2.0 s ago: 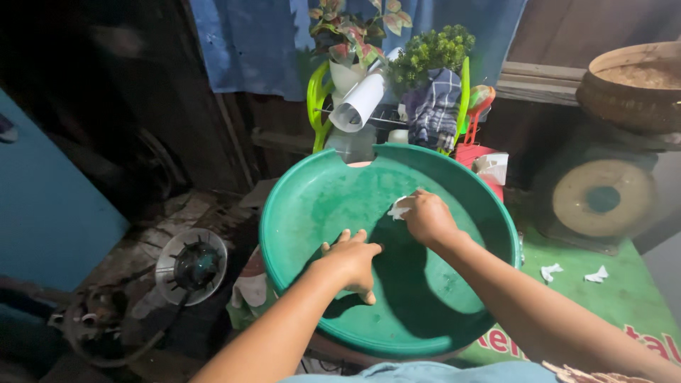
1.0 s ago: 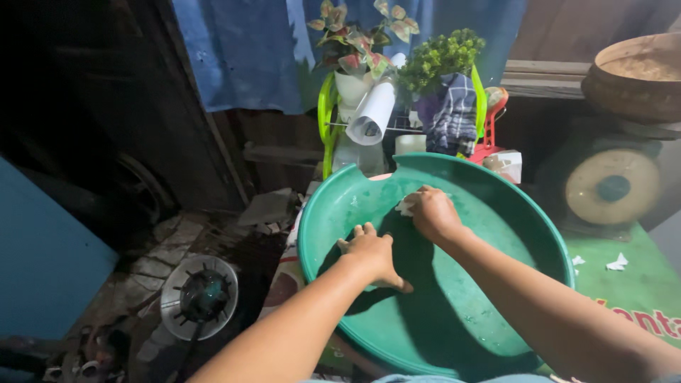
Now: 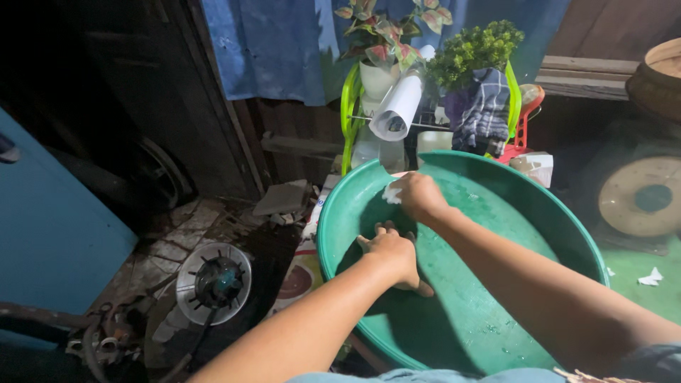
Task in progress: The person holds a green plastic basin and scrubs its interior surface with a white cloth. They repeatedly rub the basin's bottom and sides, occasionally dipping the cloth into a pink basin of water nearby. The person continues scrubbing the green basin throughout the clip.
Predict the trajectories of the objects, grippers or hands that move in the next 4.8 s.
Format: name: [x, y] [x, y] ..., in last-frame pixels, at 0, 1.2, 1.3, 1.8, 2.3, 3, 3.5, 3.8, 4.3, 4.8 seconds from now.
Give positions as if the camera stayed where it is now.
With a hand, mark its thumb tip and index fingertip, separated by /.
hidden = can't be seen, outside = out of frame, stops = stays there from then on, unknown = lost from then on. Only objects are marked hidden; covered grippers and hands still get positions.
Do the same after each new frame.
crumpled white cloth: [394, 194] [414, 185] [427, 186] [446, 179] [463, 192] [411, 196] [373, 203] [364, 214] [360, 249] [416, 296]
left hand: [428, 297]/[405, 231] [427, 298]/[405, 234] [426, 300]/[403, 239] [427, 299]/[404, 236] [427, 299]/[406, 236] [430, 298]/[407, 231] [390, 241]/[389, 241] [332, 218]/[324, 202] [329, 214]/[323, 205] [386, 228]/[386, 198]
right hand: [404, 191]/[394, 185] [425, 188]/[417, 180] [429, 186]/[422, 179] [457, 182]/[449, 173] [466, 191]/[465, 182] [418, 198]/[410, 191] [383, 210]/[373, 201] [372, 216]/[364, 208] [367, 255]/[356, 248] [421, 306]/[403, 293]

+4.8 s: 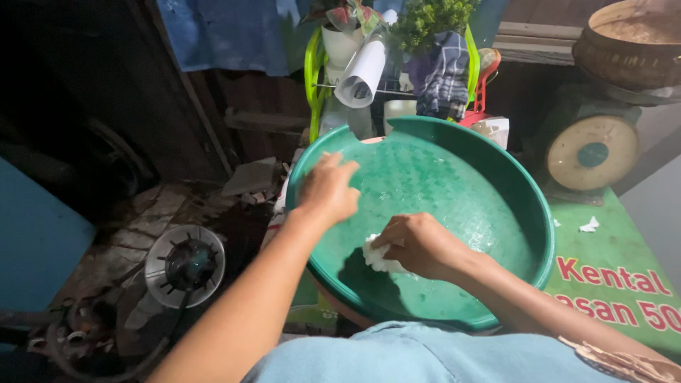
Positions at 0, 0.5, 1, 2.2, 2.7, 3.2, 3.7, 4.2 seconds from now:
crumpled white cloth: [381, 254] [433, 305] [458, 291] [490, 231] [489, 211] [466, 194] [427, 192] [411, 194]
left hand: [351, 194]/[350, 164] [400, 252]/[394, 207] [395, 254]/[389, 212] [458, 292]/[454, 225] [460, 293]/[459, 223] [461, 293]/[457, 226] [457, 293]/[457, 221] [417, 258]/[393, 225]
right hand: [386, 263]/[369, 253] [442, 299]/[424, 294] [466, 288]/[447, 278] [512, 232]/[497, 221] [503, 209]/[493, 200] [485, 192]/[474, 183] [442, 193]/[430, 185] [421, 197]/[412, 189]

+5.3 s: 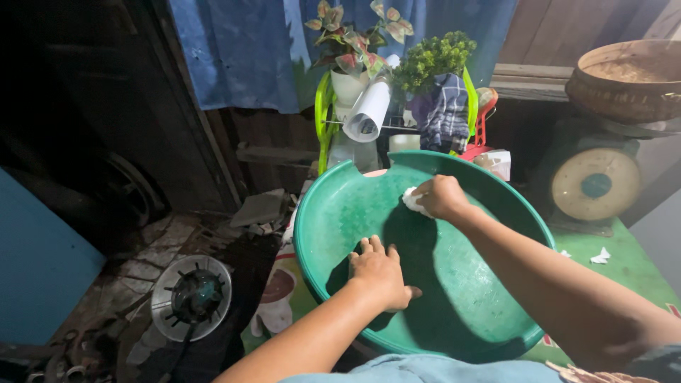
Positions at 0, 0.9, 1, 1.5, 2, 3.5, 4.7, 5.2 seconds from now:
green round plastic basin: [424, 254] [424, 254] [424, 254] [429, 254] [502, 257] outside [582, 257] [580, 268]
crumpled white cloth: [416, 201] [420, 228] [424, 245] [427, 246] [427, 246] outside [587, 331] [505, 267]
left hand: [417, 295]/[388, 242] [394, 262]/[381, 246] [381, 241]/[371, 229] [331, 244]/[298, 221] [366, 235]/[351, 205] [545, 244]/[543, 223] [476, 263]/[468, 244] [465, 262]/[460, 239]
right hand: [420, 199]/[416, 194] [421, 223]/[417, 213] [437, 230]/[431, 216] [533, 245]/[554, 217] [633, 245]/[643, 219] outside [679, 350]/[661, 336] [574, 283]/[559, 271]

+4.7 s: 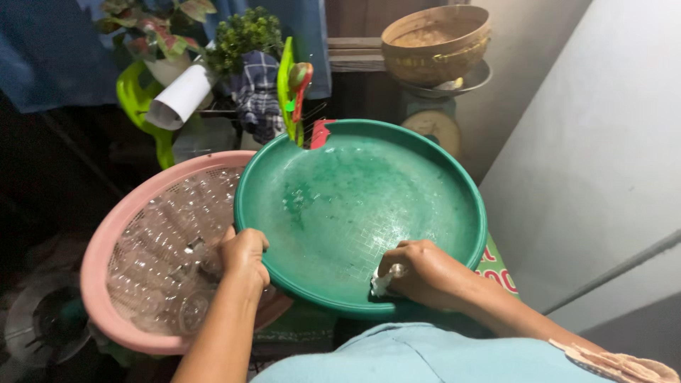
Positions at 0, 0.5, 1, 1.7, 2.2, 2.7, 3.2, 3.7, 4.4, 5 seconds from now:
green round plastic basin: [360, 217] [353, 227] [347, 226] [343, 227] stops
crumpled white cloth: [383, 280] [324, 238] [292, 231] [288, 196] [287, 199] [323, 185] [365, 180] [383, 179] [418, 212] [413, 273]
left hand: [262, 241]/[258, 224] [249, 242]/[247, 221] [237, 243]/[238, 223] [234, 241]/[239, 220] [233, 241]/[240, 222] [233, 244]/[237, 222] stops
right hand: [385, 283]/[379, 274] [321, 243]/[310, 234] [280, 230]/[272, 226] [279, 195]/[273, 188] [278, 203]/[271, 195] [316, 185]/[308, 178] [358, 178]/[356, 174] [383, 180]/[372, 173] [416, 211]/[409, 200] [409, 275]/[402, 263]

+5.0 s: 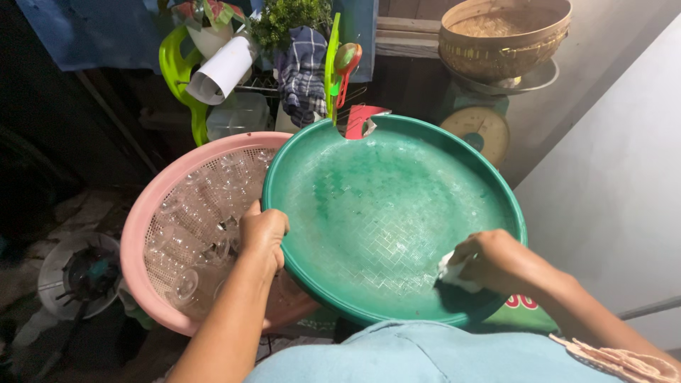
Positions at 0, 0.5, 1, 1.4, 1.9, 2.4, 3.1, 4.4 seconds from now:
crumpled white cloth: [456, 271] [388, 296] [440, 228] [374, 266] [440, 192] [367, 210] [419, 169] [395, 159]
right hand: [463, 275]/[454, 262] [405, 300]/[390, 289] [445, 235]/[439, 219] [385, 273]/[369, 260] [442, 192]/[446, 179] [374, 213]/[365, 206] [422, 170]/[424, 162] [399, 160]/[399, 155]

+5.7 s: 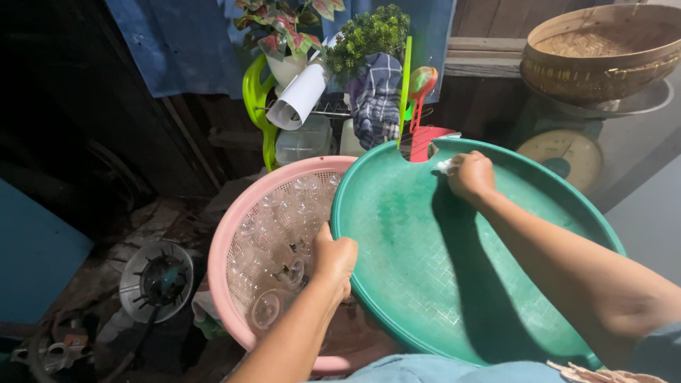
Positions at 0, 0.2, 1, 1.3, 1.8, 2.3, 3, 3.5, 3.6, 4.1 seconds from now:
crumpled white cloth: [447, 166] [433, 167] [362, 238] [376, 273] [490, 343] [479, 266] [455, 295] [486, 196] [479, 197] [401, 242]
left hand: [347, 249]/[351, 225] [347, 248]/[351, 225] [343, 219]/[343, 221] [339, 212]/[347, 224] [345, 215]/[347, 228] [349, 216]/[343, 223] [341, 237]/[342, 222] [339, 241]/[339, 224] stops
right hand: [453, 169]/[453, 163] [438, 171]/[435, 165] [373, 243]/[352, 233] [396, 278]/[366, 271] [495, 346]/[470, 351] [511, 255]/[508, 241] [461, 306]/[451, 296] [486, 194]/[489, 187] [484, 195]/[481, 192] [410, 248]/[401, 246]

